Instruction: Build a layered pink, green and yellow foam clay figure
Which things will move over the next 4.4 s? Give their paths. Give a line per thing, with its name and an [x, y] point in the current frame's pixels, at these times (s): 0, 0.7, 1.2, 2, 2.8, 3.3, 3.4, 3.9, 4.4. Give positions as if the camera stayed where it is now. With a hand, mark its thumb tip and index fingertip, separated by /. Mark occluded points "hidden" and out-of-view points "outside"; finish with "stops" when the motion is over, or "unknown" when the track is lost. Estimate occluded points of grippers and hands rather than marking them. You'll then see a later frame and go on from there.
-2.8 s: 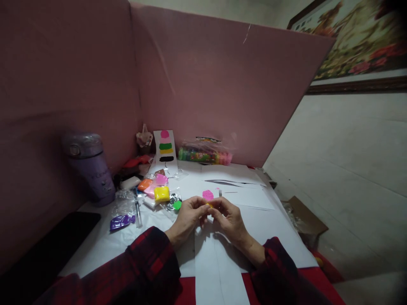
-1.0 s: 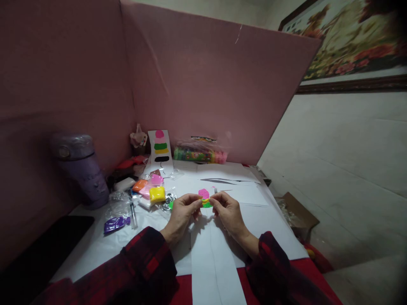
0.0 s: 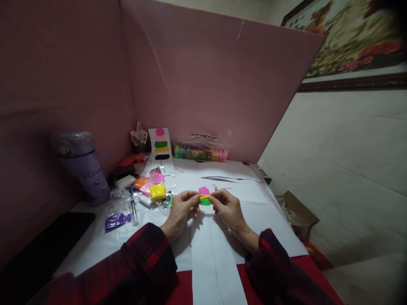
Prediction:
right hand: [210, 196]/[211, 199] [205, 204]/[205, 205] [206, 201]/[204, 199] [208, 200]/[206, 200] [208, 203]/[205, 202] [211, 195]/[210, 198] [209, 197]/[207, 199] [207, 200]/[208, 202] [208, 202]/[205, 197]

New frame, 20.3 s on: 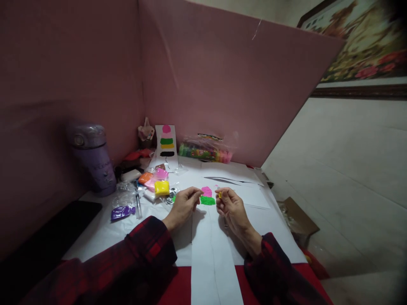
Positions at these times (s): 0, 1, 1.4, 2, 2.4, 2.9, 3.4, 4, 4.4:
bag of yellow clay: [162, 188] [162, 188] [166, 186] [200, 213] [198, 220] [195, 217] [209, 195] [212, 201] [213, 202]
left hand: [204, 191]/[204, 196] [157, 172]/[154, 176] [161, 171]/[158, 175] [201, 194]/[193, 196] [202, 202]/[195, 204] [207, 200]/[199, 198] [211, 208]/[205, 215] [209, 210]/[203, 218] [202, 201]/[197, 209]
right hand: [222, 190]/[218, 194] [218, 194]/[214, 193] [224, 190]/[217, 192] [215, 197]/[207, 206] [204, 209]/[201, 214] [204, 212]/[207, 215] [212, 207]/[211, 212] [214, 208]/[216, 217] [217, 208]/[219, 219]

